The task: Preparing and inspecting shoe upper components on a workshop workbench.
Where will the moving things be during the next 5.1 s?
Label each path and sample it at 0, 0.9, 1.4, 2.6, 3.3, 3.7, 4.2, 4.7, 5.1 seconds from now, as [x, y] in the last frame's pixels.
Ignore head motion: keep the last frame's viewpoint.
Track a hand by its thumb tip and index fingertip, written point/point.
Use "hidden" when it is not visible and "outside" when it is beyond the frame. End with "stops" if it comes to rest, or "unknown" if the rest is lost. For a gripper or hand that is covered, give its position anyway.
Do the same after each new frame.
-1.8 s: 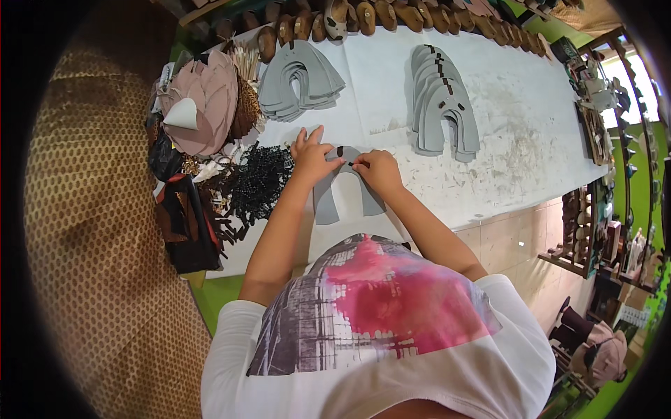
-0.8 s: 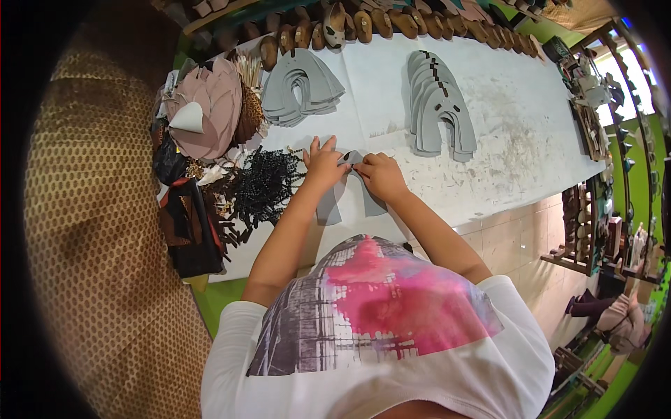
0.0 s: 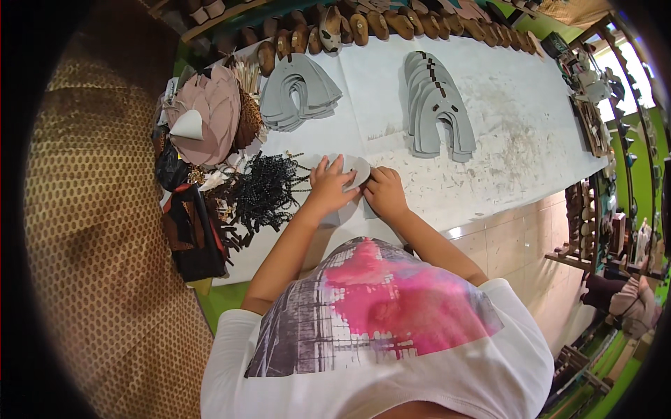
left hand: [357, 188]/[352, 175] [347, 172]/[344, 171] [345, 172]/[341, 174] [343, 162]/[337, 161] [347, 187]/[347, 166] [351, 192]/[344, 165] [353, 191]/[344, 164] [354, 197]/[341, 168] [319, 222]/[315, 206]
right hand: [366, 188]/[365, 182] [365, 185]/[365, 177] [364, 185]/[362, 177] [361, 183]/[356, 176] [364, 184]/[361, 172] [365, 183]/[362, 170] [360, 183]/[356, 169] [359, 187]/[358, 169] [338, 194]/[337, 174]

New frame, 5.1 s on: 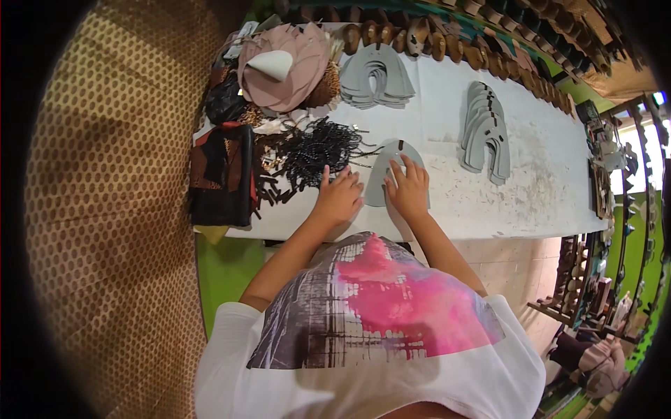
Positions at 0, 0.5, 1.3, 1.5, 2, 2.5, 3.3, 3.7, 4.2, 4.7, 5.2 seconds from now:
small dark brown loop strip: hidden hidden [283, 170] [297, 170] [361, 173] [383, 162] hidden hidden hidden hidden hidden
left hand: [360, 201]/[360, 185] [268, 181]/[270, 171] [280, 172]/[277, 167] [295, 173]/[292, 169] [357, 176]/[353, 171] [379, 166]/[377, 164] [383, 167]/[384, 164] [385, 172]/[385, 166] [388, 178]/[387, 161] [393, 186]/[384, 172] [397, 188]/[385, 167]
right hand: [387, 180]/[393, 161] [296, 183]/[291, 175] [281, 181]/[287, 175] [298, 178]/[301, 171] [364, 175]/[364, 173] [411, 165]/[412, 157] [397, 157]/[402, 147] [391, 166]/[394, 156] [389, 167]/[395, 164] [388, 155]/[392, 163] [392, 156]/[393, 157]

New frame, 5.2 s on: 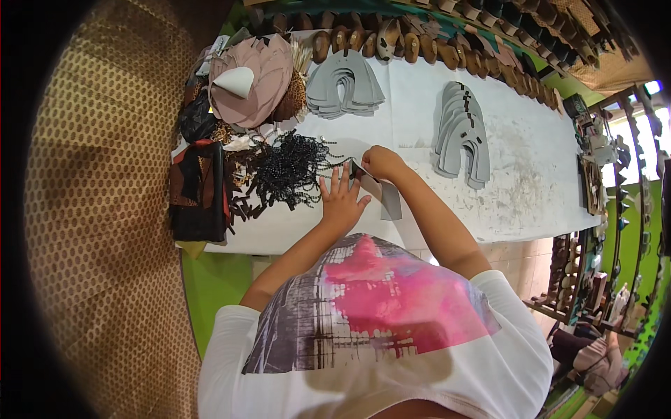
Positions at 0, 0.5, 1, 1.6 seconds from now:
right hand: [364, 164]/[366, 165] [359, 154]/[369, 158] [356, 170]/[369, 166] [388, 183]/[387, 171]

